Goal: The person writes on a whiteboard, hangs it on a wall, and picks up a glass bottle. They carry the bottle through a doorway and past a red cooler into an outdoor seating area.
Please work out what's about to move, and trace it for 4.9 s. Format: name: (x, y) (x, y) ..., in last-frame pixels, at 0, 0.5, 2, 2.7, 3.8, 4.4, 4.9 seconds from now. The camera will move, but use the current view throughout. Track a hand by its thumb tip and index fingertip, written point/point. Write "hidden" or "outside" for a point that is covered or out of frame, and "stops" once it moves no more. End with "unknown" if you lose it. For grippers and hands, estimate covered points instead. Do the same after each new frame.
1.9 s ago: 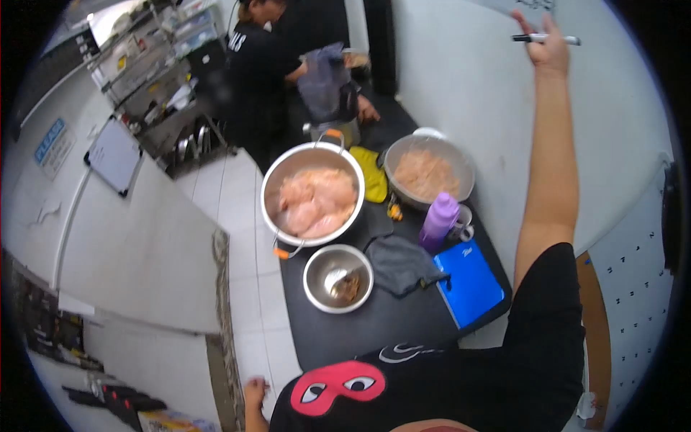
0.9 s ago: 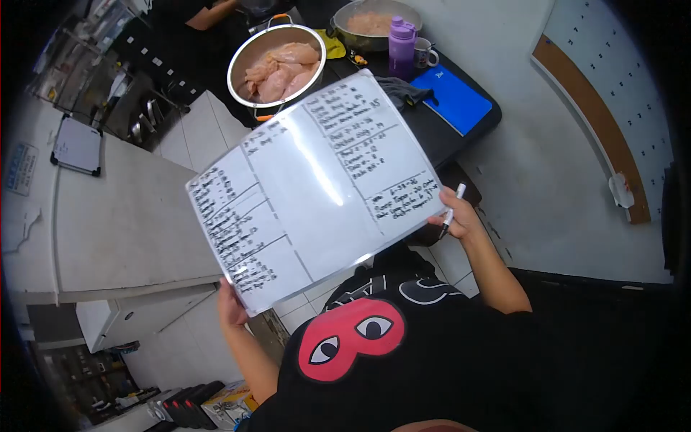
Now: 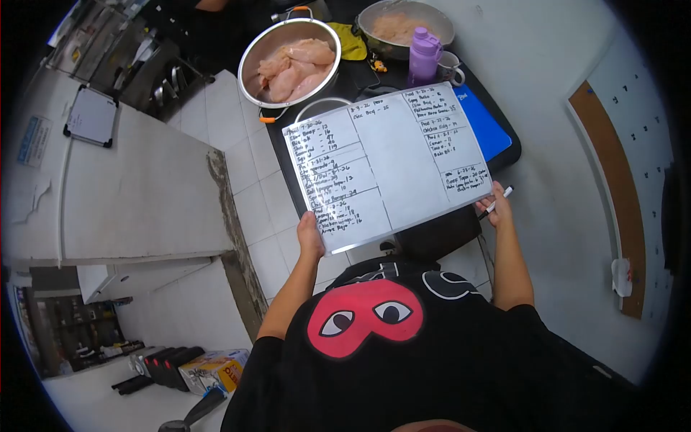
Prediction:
white marker pen: (496, 203) (504, 193) (387, 174) (416, 149) (385, 113) stops
black marker cap: (483, 215) (486, 198) (364, 195) (291, 216) (299, 210) stops
left hand: (310, 214)/(319, 210) (314, 209)/(321, 207) (369, 197)/(360, 199) (293, 207)/(303, 213) (307, 203)/(314, 202) stops
right hand: (496, 186)/(492, 182) (508, 179)/(497, 182) (372, 164)/(382, 181) (413, 134)/(418, 146) (373, 108)/(380, 115) stops

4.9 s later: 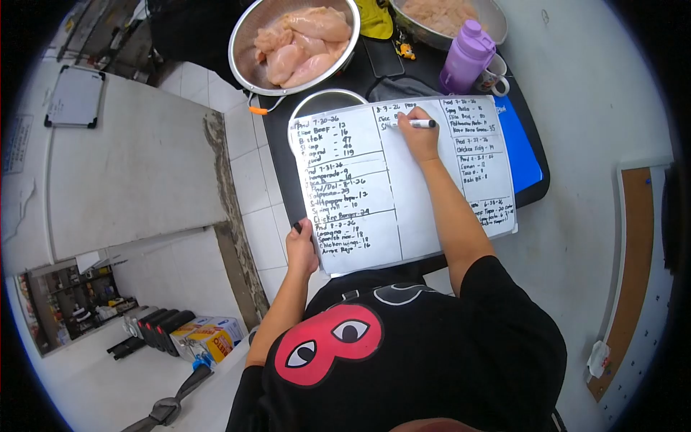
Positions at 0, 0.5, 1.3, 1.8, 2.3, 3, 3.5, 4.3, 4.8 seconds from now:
white marker pen: (413, 124) (414, 125) (420, 125) (427, 124) (426, 123) (431, 123) (436, 122) (441, 123) (444, 122)
right hand: (400, 116)/(408, 125) (402, 118)/(411, 126) (407, 117)/(415, 127) (412, 115)/(420, 125) (414, 115)/(421, 124) (419, 115)/(426, 125) (422, 114)/(428, 124) (429, 114)/(436, 123) (432, 114)/(438, 123)

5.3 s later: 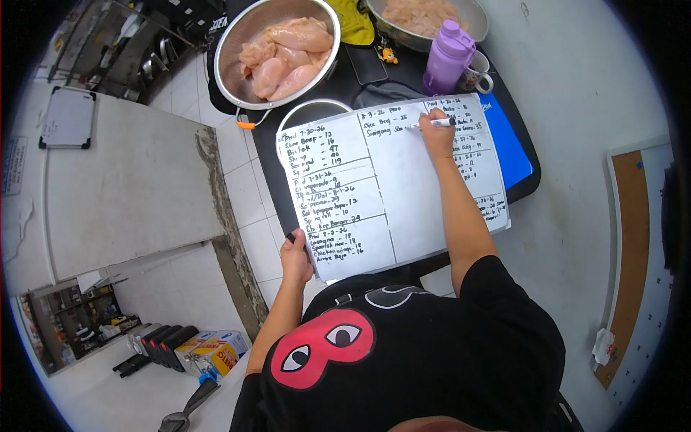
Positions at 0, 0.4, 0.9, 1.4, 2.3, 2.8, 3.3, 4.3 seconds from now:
large whiteboard with handwritten lists: (395, 185) (397, 186) (397, 186) (397, 186) (397, 186) (396, 186) (395, 201) (380, 219)
white marker pen: (434, 123) (434, 122) (437, 122) (442, 122) (445, 120) (448, 120) (436, 181) (307, 233)
black marker cap: (290, 238) (291, 237) (290, 237) (290, 237) (291, 237) (291, 237) (286, 243) (305, 244)
left hand: (300, 231)/(307, 228) (300, 230)/(307, 227) (300, 231)/(306, 228) (300, 231)/(307, 227) (301, 230)/(306, 229) (301, 231)/(306, 229) (295, 235)/(302, 226) (312, 247)/(315, 245)
right hand: (421, 116)/(427, 125) (421, 116)/(426, 125) (426, 114)/(432, 123) (429, 114)/(435, 123) (432, 112)/(436, 121) (438, 114)/(441, 121) (427, 169)/(431, 180) (290, 235)/(304, 234)

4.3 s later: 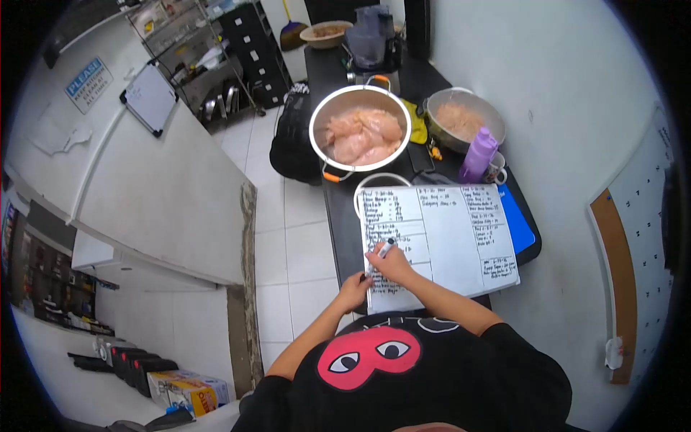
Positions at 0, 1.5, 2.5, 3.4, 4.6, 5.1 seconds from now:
white marker pen: (379, 257) (386, 268) (391, 270) (403, 272) (409, 268) (442, 243)
black marker cap: (363, 278) hidden (369, 278) (381, 277) (388, 272) (418, 248)
left hand: (370, 280)/(371, 281) (365, 277)/(369, 286) (357, 273)/(361, 270) (358, 280)/(368, 276) stops
right hand: (367, 255)/(375, 259) (376, 264)/(382, 270) (389, 262)/(390, 267) (405, 263)/(402, 269) (411, 260)/(409, 265) (435, 240)/(438, 232)

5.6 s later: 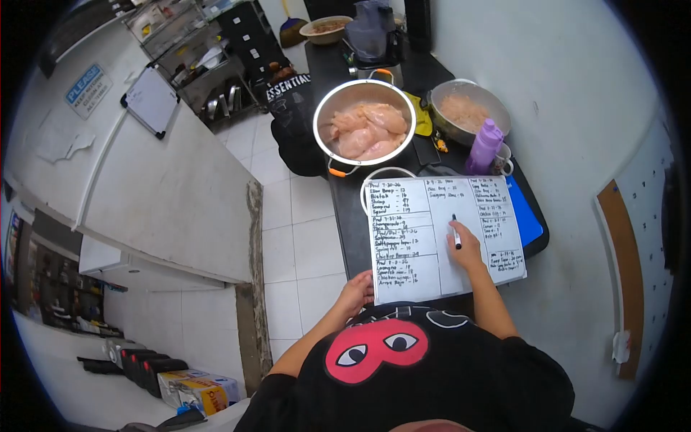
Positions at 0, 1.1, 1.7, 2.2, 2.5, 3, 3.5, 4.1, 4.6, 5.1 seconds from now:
white marker pen: (456, 232) (460, 229) (467, 227) (467, 231) (465, 231) (469, 230) (469, 231) (471, 228) (479, 224) (520, 304)
black marker cap: (453, 217) (450, 224) (456, 228) (455, 238) (455, 238) (457, 227) (458, 235) (461, 235) (488, 279) (511, 321)
right hand: (450, 237)/(452, 224) (455, 225)/(456, 224) (462, 222)/(461, 226) (465, 223)/(466, 231) (461, 224)/(462, 232) (466, 222)/(467, 229) (467, 223)/(468, 232) (468, 219)/(469, 228) (472, 216)/(472, 225) (515, 290)/(511, 298)

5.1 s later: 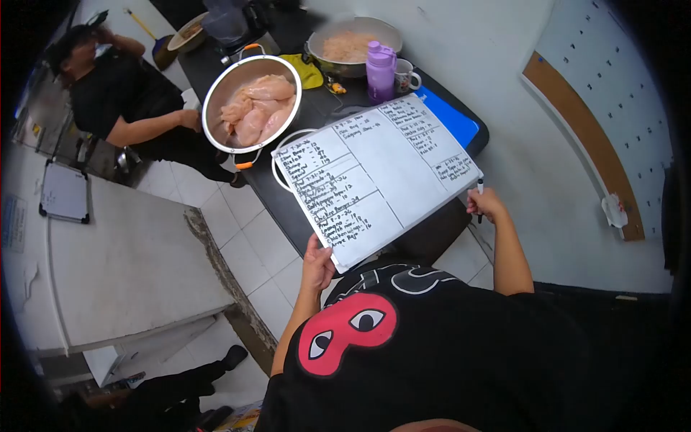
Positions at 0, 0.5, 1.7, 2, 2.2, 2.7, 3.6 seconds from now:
large whiteboard with handwritten lists: (380, 176) (393, 185) (391, 116) (368, 60) outside hidden hidden
white marker pen: (480, 200) (481, 221) (496, 233) (501, 207) (554, 58) outside hidden
black marker cap: (479, 218) (471, 234) (488, 241) hidden hidden hidden hidden
left hand: (332, 249)/(325, 230) (328, 250)/(319, 228) (276, 265)/(271, 221) (274, 280)/(277, 248) (283, 275)/(283, 263) (305, 264)/(297, 259) (296, 204)/(285, 207)
right hand: (468, 189)/(468, 198) (483, 203)/(472, 207) (512, 201)/(500, 198) (521, 169)/(509, 153) (566, 29)/(549, 10) unknown

